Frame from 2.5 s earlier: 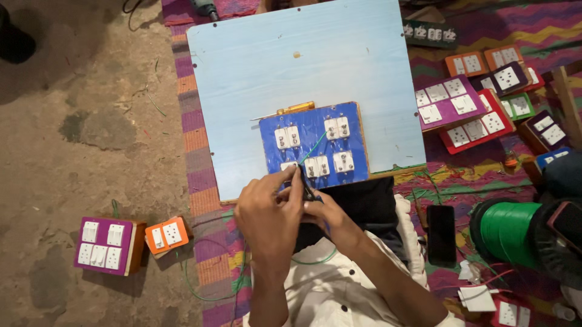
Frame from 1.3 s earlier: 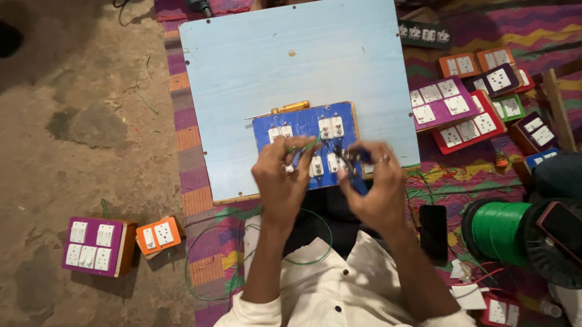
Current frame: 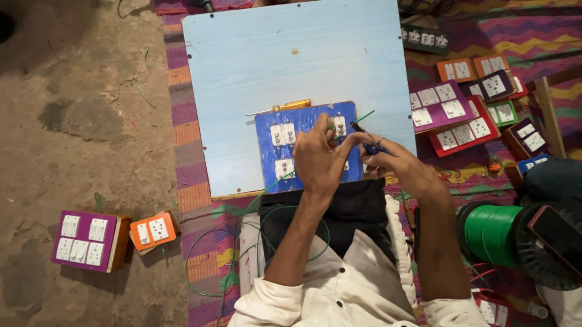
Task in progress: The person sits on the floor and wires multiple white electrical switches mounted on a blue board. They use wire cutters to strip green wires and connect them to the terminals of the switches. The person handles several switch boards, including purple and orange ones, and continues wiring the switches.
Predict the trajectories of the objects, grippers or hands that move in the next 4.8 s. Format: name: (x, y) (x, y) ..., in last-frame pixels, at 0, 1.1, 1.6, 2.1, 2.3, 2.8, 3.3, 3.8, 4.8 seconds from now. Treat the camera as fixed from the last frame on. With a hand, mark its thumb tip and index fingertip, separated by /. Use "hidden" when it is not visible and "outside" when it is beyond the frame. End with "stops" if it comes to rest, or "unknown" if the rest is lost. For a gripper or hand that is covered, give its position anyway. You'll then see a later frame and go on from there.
blue-handled wire cutters: (366, 142) (326, 58) stops
yellow-handled screwdriver: (286, 107) (286, 107) (286, 107) (286, 107) (286, 107) (286, 107) (284, 105) (370, 139) (335, 140)
long green wire: (250, 209) (249, 213) (251, 212) (252, 212) (250, 213) (251, 214) (251, 221) (253, 218) (256, 213)
small piece of green insulation: (366, 116) hidden hidden (373, 108) (372, 108) (376, 98) (382, 86) stops
left hand: (361, 134)/(333, 133) (351, 134)/(344, 136) (351, 134)/(345, 134) (350, 134)/(345, 135) (349, 136)/(343, 136) (350, 142)/(346, 142) (285, 132)/(278, 152) (300, 125)/(284, 137) (293, 131)/(276, 138)
right hand: (372, 158)/(356, 142) (378, 105)/(399, 116) (379, 102)/(369, 103) (434, 67)/(420, 87) (392, 103)/(373, 103) (422, 73)/(428, 73) (289, 105)/(285, 100) (347, 146)/(350, 126) (320, 139)/(321, 130)

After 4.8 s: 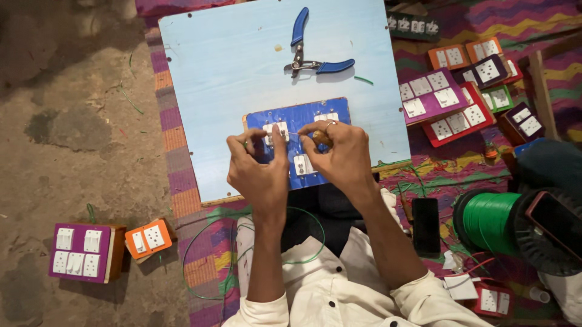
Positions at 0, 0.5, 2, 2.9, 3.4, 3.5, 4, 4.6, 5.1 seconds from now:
yellow-handled screwdriver: (319, 138) (318, 137) (309, 140) (288, 116) (273, 133) (278, 132) (302, 127) (331, 120) (332, 122)
left hand: (274, 131)/(258, 139) (277, 138)/(271, 131) (278, 138)/(269, 133) (278, 141)/(262, 137) (274, 137)/(263, 139) (276, 139)/(262, 143) (281, 148)/(257, 130) (276, 148)/(279, 148) (308, 156)/(313, 129)
right hand: (303, 138)/(304, 129) (302, 136)/(303, 128) (298, 141)/(298, 132) (282, 116)/(284, 95) (277, 125)/(265, 115) (269, 130)/(263, 113) (257, 140)/(240, 116) (354, 99)/(357, 81) (352, 110)/(347, 96)

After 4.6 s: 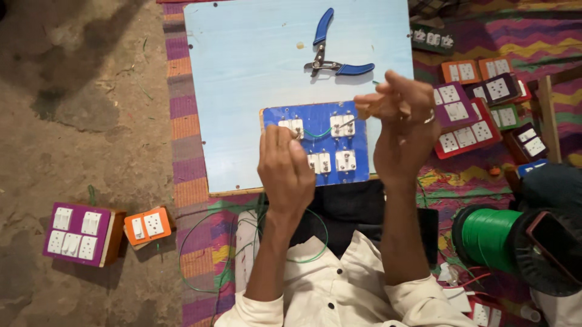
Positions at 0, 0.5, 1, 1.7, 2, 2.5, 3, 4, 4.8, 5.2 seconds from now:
blue-handled wire cutters: (326, 59) (326, 59) (326, 59) (326, 59) (326, 59) (326, 59) (326, 59) (326, 59) (326, 59) (366, 44)
yellow-handled screwdriver: (360, 114) (359, 117) (360, 118) (353, 116) (351, 119) (357, 120) (351, 118) (411, 115) (323, 103) (291, 99)
long green wire: (244, 214) (253, 208) (254, 205) (253, 206) (254, 206) (253, 208) (253, 209) (256, 216) (248, 221) (247, 221)
left hand: (293, 140)/(296, 139) (323, 151)/(330, 124) (324, 142)/(333, 122) (341, 126)/(338, 118) (342, 125)/(338, 117) (342, 128)/(338, 123) (343, 129)/(337, 121) (316, 162)/(302, 149) (313, 172)/(309, 161) (310, 173)/(306, 162)
right hand: (381, 97)/(387, 79) (377, 108)/(375, 93) (375, 109)/(370, 100) (371, 112)/(362, 100) (354, 121)/(351, 101) (379, 110)/(363, 101) (350, 118)/(363, 97) (376, 126)/(380, 102) (311, 86)/(303, 69) (352, 73)/(354, 30)

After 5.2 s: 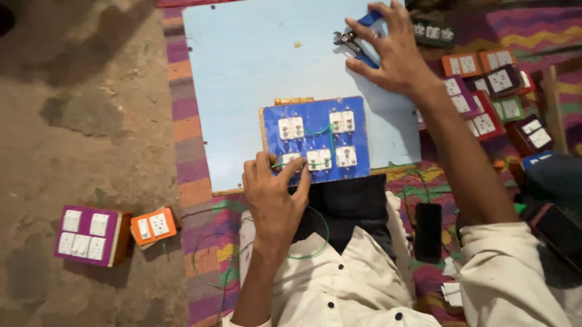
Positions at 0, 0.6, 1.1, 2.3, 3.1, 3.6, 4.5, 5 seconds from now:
blue-handled wire cutters: (357, 40) (324, 198) (343, 209) (370, 146) (367, 145) (372, 143) (312, 56) (312, 56)
long green wire: (246, 223) (249, 221) (248, 223) (271, 212) (266, 217) stops
left hand: (307, 172)/(302, 161) (312, 183)/(307, 180) (318, 199)/(315, 194) (339, 131)/(325, 133) (359, 134)/(334, 138) (362, 134)/(331, 140) (339, 128)/(325, 144) (338, 128)/(332, 130)
right hand: (345, 70)/(345, 27) (325, 207)/(307, 200) (333, 224)/(334, 194) (359, 157)/(365, 116) (371, 157)/(357, 145) (373, 157)/(360, 142) (359, 107)/(354, 105) (367, 115)/(352, 105)

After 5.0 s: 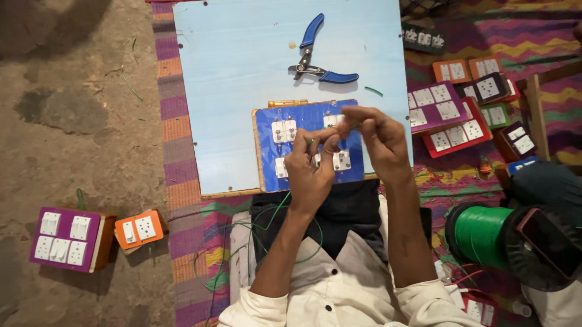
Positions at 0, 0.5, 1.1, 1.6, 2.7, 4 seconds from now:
yellow-handled screwdriver: (283, 104) (283, 104) (283, 104) (283, 104) (292, 96) (337, 147)
long green wire: (264, 220) (264, 220) (265, 218) (263, 220) (249, 232) (252, 228)
left hand: (336, 135)/(330, 137) (339, 135)/(327, 146) (343, 133)/(328, 147) (363, 157)/(336, 145) (282, 153)/(271, 171) (324, 151)/(306, 159)
right hand: (365, 123)/(350, 112) (374, 101)/(374, 101) (366, 96)/(388, 114) (350, 130)/(354, 122) (309, 96)/(312, 89) (329, 154)/(328, 151)

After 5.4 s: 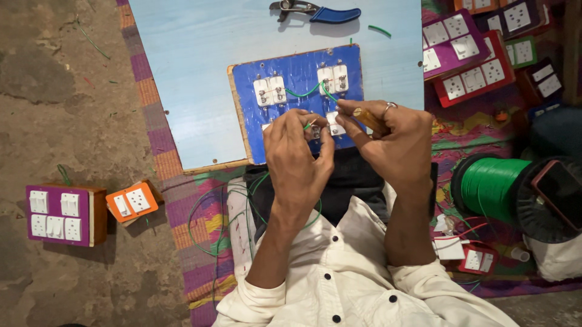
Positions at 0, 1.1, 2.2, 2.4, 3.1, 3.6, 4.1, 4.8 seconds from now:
yellow-handled screwdriver: (367, 119) (369, 116) (336, 121) (330, 120) (349, 95) (316, 115) (313, 133) (309, 157)
long green wire: (244, 195) (243, 197) (241, 202) (241, 202) (235, 198) (235, 203) stops
left hand: (326, 130)/(316, 122) (327, 128)/(305, 129) (309, 135)/(303, 126) (309, 135)/(301, 124) (309, 136)/(298, 133) (310, 138)/(296, 129) (308, 144)/(291, 128) (305, 141)/(292, 129)
right hand: (340, 117)/(345, 99) (337, 116)/(345, 98) (330, 125)/(332, 116) (325, 126)/(328, 115) (337, 107)/(369, 72) (318, 127)/(335, 105) (315, 149)/(306, 142) (306, 152)/(316, 135)

